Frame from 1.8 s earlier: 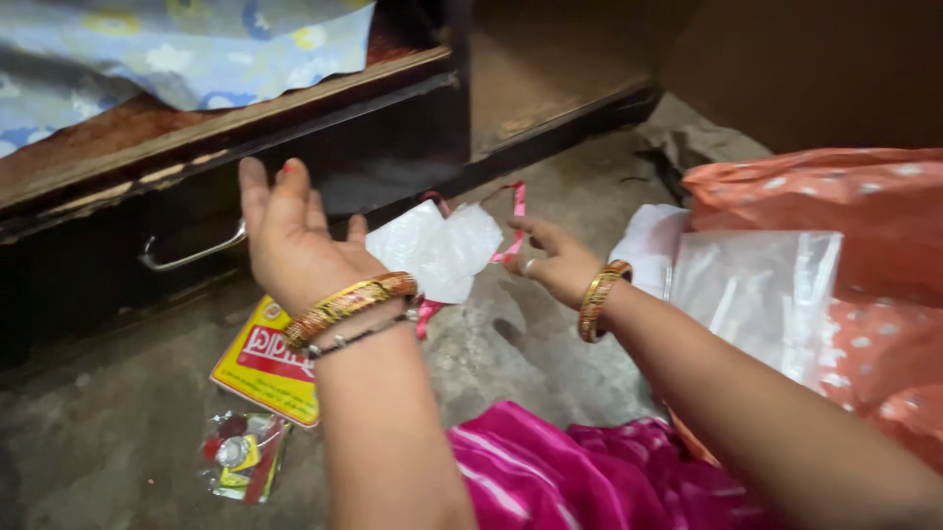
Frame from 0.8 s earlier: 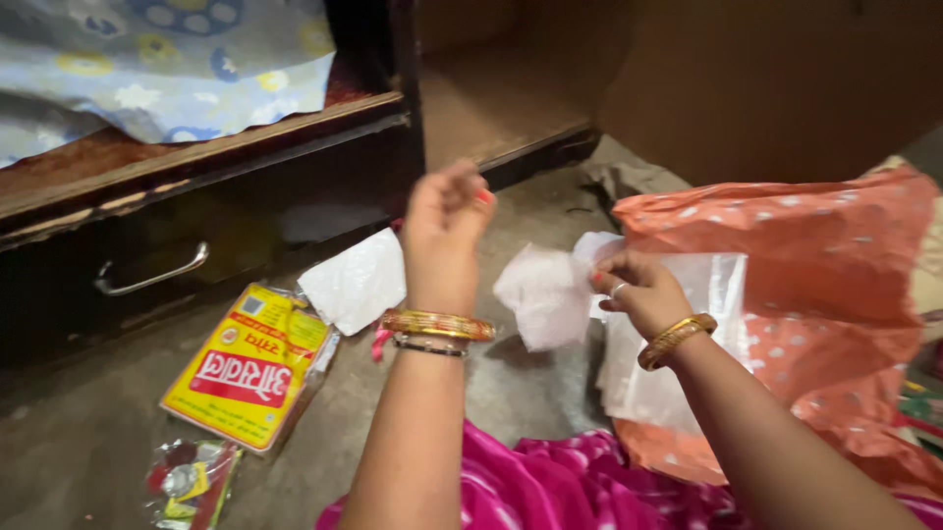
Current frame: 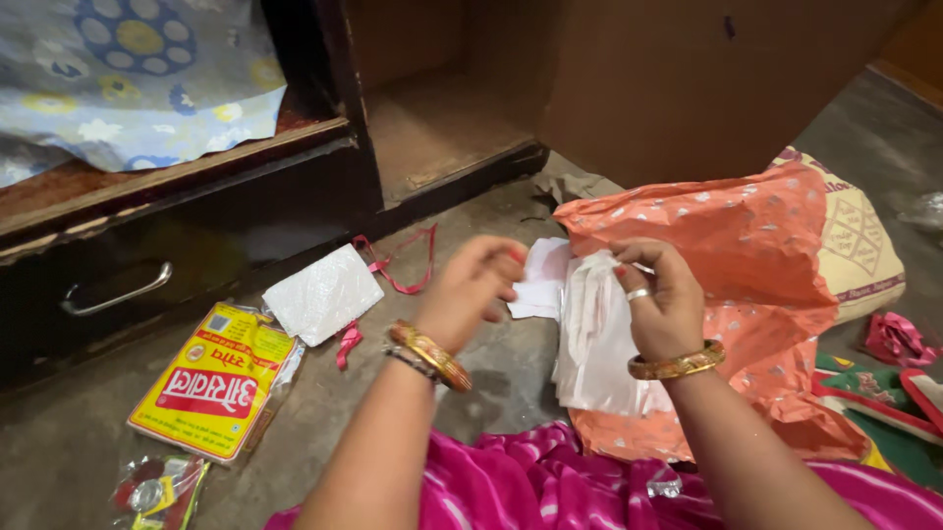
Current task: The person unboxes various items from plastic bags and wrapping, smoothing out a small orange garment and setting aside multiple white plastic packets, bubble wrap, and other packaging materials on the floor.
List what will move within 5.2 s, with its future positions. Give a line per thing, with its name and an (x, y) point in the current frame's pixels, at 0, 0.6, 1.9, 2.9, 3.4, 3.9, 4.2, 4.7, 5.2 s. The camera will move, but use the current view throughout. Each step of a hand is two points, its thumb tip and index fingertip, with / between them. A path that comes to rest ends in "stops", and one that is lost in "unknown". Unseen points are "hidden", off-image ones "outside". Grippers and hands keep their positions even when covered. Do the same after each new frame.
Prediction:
white mesh-patterned plastic sheet: (595, 299) (513, 263) (614, 238) (609, 231) (547, 219) (548, 201) (563, 187) (554, 214) (559, 306)
left hand: (513, 260)/(517, 253) (459, 235)/(462, 237) (547, 262)/(494, 184) (498, 255)/(496, 234) (495, 258)/(520, 245) (363, 213)/(392, 197) (359, 214)/(382, 197) (453, 213)/(370, 132) (475, 282)/(463, 233)
right hand: (622, 268)/(624, 260) (603, 283)/(601, 275) (610, 252)/(616, 224) (695, 234)/(680, 210) (541, 354)/(537, 270) (695, 233)/(672, 208) (716, 237)/(716, 213) (711, 217)/(702, 192) (685, 211)/(664, 180)

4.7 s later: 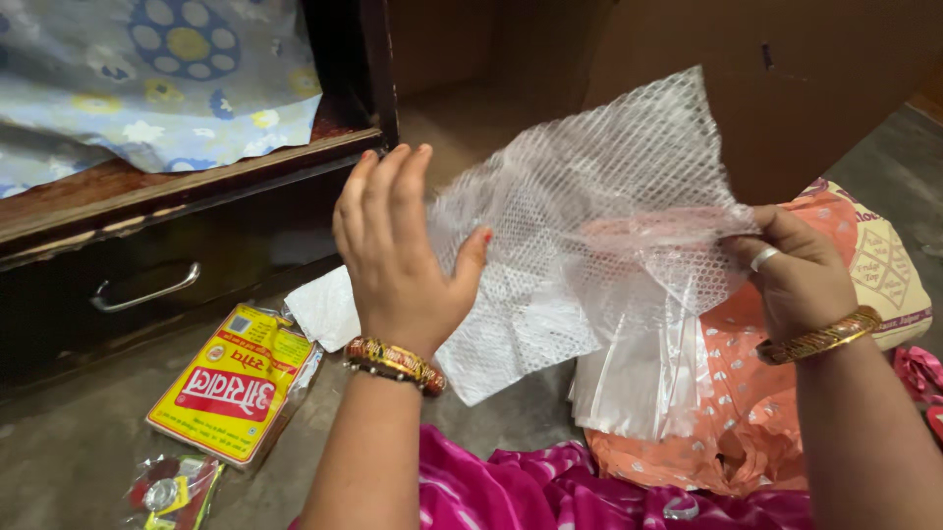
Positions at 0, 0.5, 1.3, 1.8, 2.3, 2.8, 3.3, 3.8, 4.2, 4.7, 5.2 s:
white mesh-patterned plastic sheet: (578, 236) (581, 327) (591, 276) (608, 312) (623, 371) (536, 332) (553, 287) (573, 297) (590, 353) (625, 395) (620, 286)
left hand: (491, 232)/(420, 152) (500, 299)/(489, 250) (477, 261)/(468, 225) (462, 269)/(468, 255) (490, 258)/(487, 220) (500, 281)/(494, 271) (485, 237)/(487, 231) (520, 257)/(506, 233) (523, 299)/(526, 281) (560, 318)/(556, 274) (591, 307)/(580, 276)
right hand: (735, 247)/(727, 222) (712, 240)/(692, 209) (687, 273)/(677, 262) (698, 280)/(696, 269) (723, 301)/(705, 298) (644, 328)/(623, 308) (679, 264)/(595, 265) (606, 304)/(593, 286) (641, 312)/(641, 309) (678, 339)/(665, 343) (745, 327)/(655, 275)

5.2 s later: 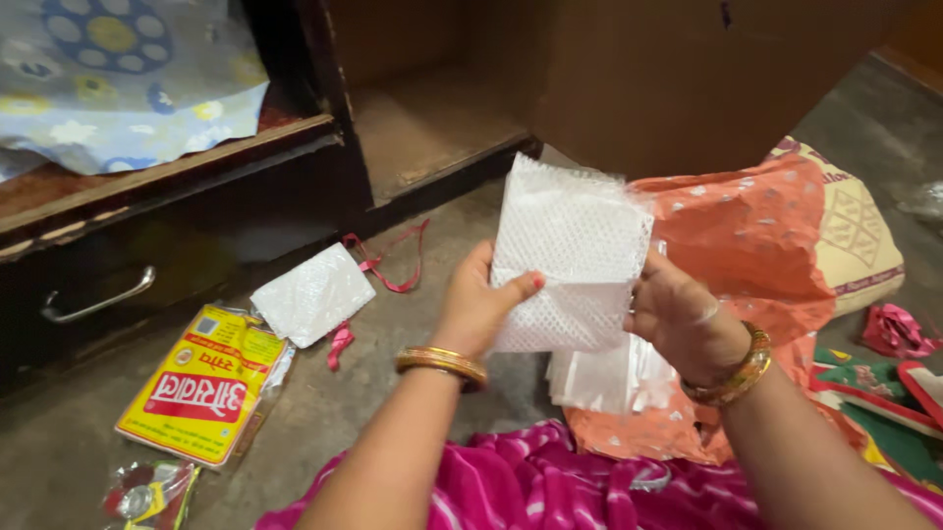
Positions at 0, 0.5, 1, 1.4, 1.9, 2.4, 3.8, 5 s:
white mesh-patterned plastic sheet: (569, 258) (613, 299) (620, 294) (599, 299) (611, 307) stops
left hand: (548, 280)/(538, 250) (614, 348)/(632, 312) (643, 371)/(632, 322) (654, 381)/(631, 328) (652, 390)/(637, 333) (636, 408)/(634, 355) (606, 410)/(617, 319) (143, 263)/(142, 250)
right hand: (691, 290)/(607, 243) (629, 328)/(641, 283) (594, 344)/(583, 318) (601, 323)/(594, 292) (618, 303)/(621, 269) (623, 339)/(610, 312) (643, 408)/(617, 306) (474, 346)/(458, 283)

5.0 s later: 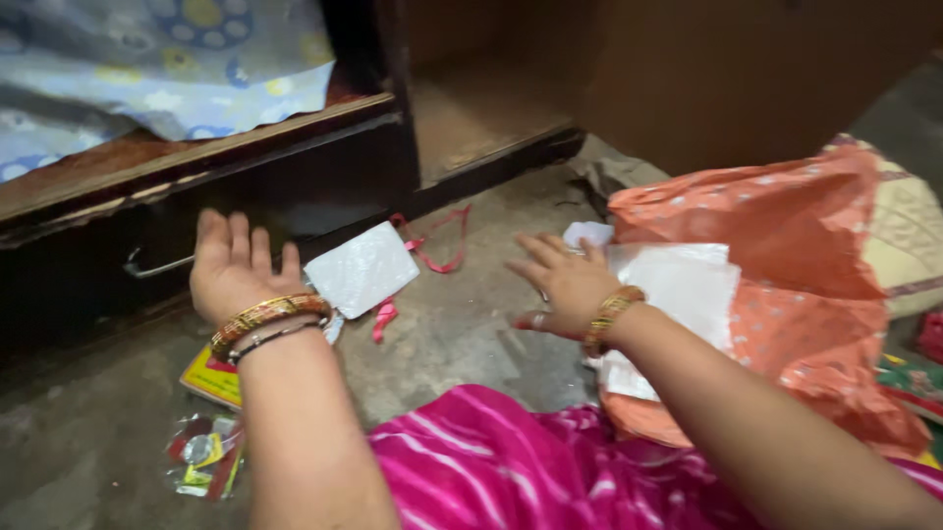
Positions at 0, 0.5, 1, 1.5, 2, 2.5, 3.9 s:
folded white mesh-patterned plastic sheet: (361, 269) (361, 269) (369, 267) (352, 292) (482, 259) (543, 316) (570, 216)
left hand: (211, 221)/(207, 210) (180, 224)/(174, 207) (188, 207)/(180, 193) (125, 240)/(117, 231) (103, 236)/(99, 219) (306, 194)/(295, 188) (547, 221)/(570, 227)
right hand: (525, 328)/(512, 263) (370, 269)/(338, 235) (405, 300)/(370, 259) (389, 316)/(341, 262) (518, 239)/(501, 220) (574, 302)/(567, 266) (561, 267)/(567, 222)

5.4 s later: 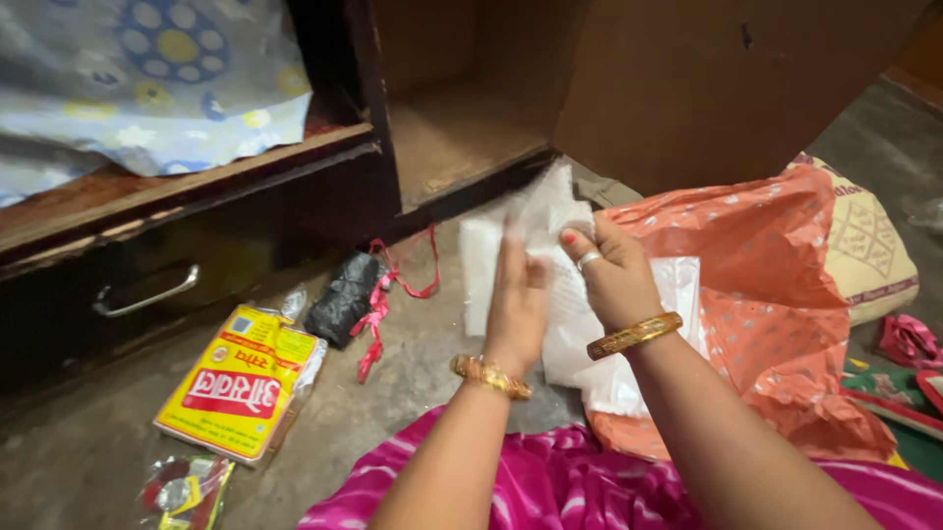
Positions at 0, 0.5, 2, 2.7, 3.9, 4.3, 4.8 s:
folded white mesh-patterned plastic sheet: (523, 258) (535, 254) (607, 270) (530, 267) (654, 328) (657, 340) (666, 331)
left hand: (551, 261)/(511, 208) (541, 292)/(497, 215) (566, 326)/(584, 266) (513, 295)/(474, 255) (634, 347)/(604, 321) (663, 383)/(656, 332) (653, 331)/(608, 294)
right hand: (566, 232)/(562, 240) (557, 239)/(550, 245) (647, 266)/(614, 263) (721, 293)/(692, 270) (677, 355)/(705, 316) (703, 348)/(693, 325) (683, 363)/(702, 301)

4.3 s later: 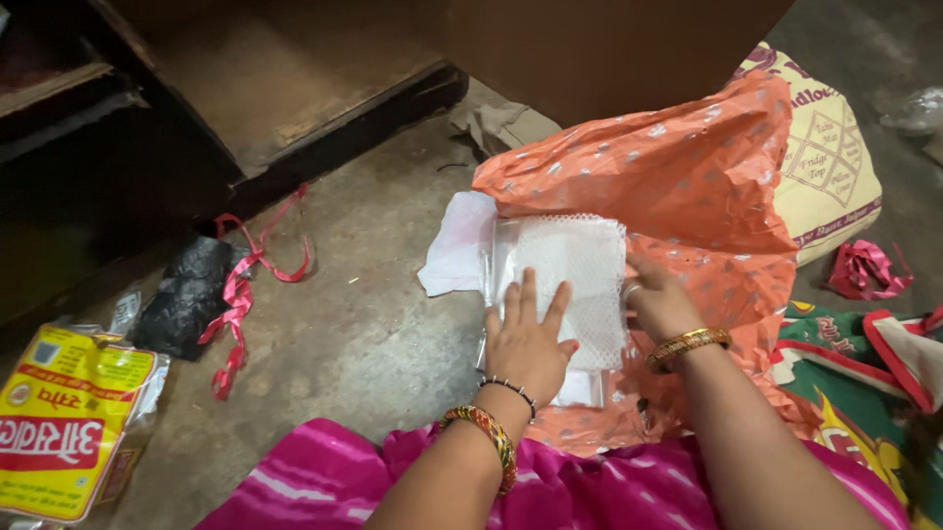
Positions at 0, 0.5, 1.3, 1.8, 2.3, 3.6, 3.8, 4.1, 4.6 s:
folded white mesh-patterned plastic sheet: (567, 290) (568, 289) (591, 269) (552, 290) (548, 274) stops
black plastic bundle: (184, 296) (184, 296) (184, 296) (184, 296) (184, 296) (184, 296) (184, 296) (182, 305) (252, 333)
long pink ribbon: (239, 290) (239, 290) (239, 290) (239, 290) (239, 290) (239, 290) (239, 290) (239, 290) (279, 289)
left hand: (574, 342)/(565, 281) (555, 287)/(501, 244) (551, 291)/(539, 255) (550, 336)/(519, 297) (549, 347)/(533, 288) outside outside outside outside
right hand: (624, 288)/(615, 259) (594, 319)/(613, 241) (631, 250)/(668, 203) (553, 319)/(541, 274) (543, 350)/(538, 280) (520, 315)/(518, 251) (414, 321)/(396, 256) (200, 345)/(128, 299) (264, 339)/(194, 320)

